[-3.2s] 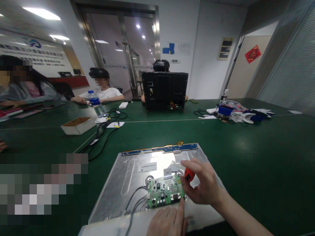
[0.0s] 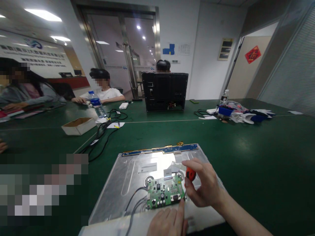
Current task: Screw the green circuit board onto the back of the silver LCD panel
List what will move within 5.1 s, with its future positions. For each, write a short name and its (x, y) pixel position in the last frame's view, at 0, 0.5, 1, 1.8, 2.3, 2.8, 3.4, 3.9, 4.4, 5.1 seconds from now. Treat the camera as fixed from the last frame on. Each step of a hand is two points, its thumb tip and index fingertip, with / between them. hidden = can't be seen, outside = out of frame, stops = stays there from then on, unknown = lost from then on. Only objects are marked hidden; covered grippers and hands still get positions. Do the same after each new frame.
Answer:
right hand: (190, 179)/(182, 168) (185, 176)/(181, 168) (190, 182)/(181, 166) (185, 176)/(181, 168) (191, 180)/(181, 166) (185, 176)/(181, 167) (191, 179)/(181, 165) (183, 177)/(180, 167) (189, 177)/(181, 165) (191, 178)/(181, 164)

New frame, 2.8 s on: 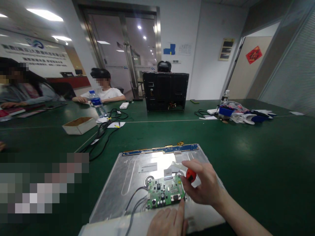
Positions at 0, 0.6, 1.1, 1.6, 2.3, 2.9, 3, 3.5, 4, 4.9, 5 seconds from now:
right hand: (186, 176)/(182, 167) (191, 179)/(182, 166) (183, 177)/(181, 167) (190, 177)/(182, 165) (191, 178)/(182, 164) (187, 178)/(181, 168) (190, 181)/(181, 167) (185, 176)/(181, 168) (192, 180)/(182, 166) stops

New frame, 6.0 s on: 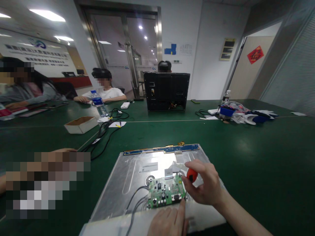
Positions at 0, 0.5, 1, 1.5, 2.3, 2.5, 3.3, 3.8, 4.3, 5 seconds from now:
right hand: (186, 176)/(184, 169) (189, 181)/(184, 172) (191, 178)/(183, 170) (182, 175)/(180, 161) (185, 175)/(185, 165) (186, 176)/(185, 167) (188, 180)/(186, 172) (187, 174)/(182, 165) stops

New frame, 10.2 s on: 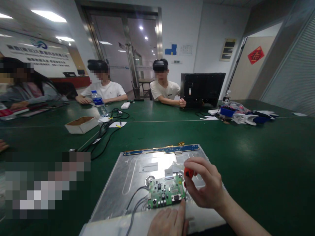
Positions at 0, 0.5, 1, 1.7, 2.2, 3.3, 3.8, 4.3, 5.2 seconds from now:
right hand: (190, 175)/(184, 168) (188, 176)/(187, 166) (192, 176)/(186, 167) (183, 177)/(183, 168) (191, 175)/(185, 167) (190, 175)/(188, 164) (194, 177)/(185, 169) stops

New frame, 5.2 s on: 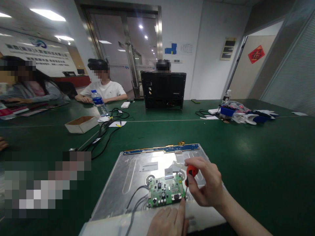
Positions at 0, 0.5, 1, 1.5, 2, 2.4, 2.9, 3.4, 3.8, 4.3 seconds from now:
right hand: (193, 175)/(185, 164) (188, 174)/(181, 163) (186, 176)/(182, 167) (186, 176)/(186, 167) (193, 178)/(187, 166) (183, 175)/(182, 166) (184, 175)/(184, 167) (187, 176)/(186, 166) (191, 176)/(187, 165) (188, 175)/(184, 164)

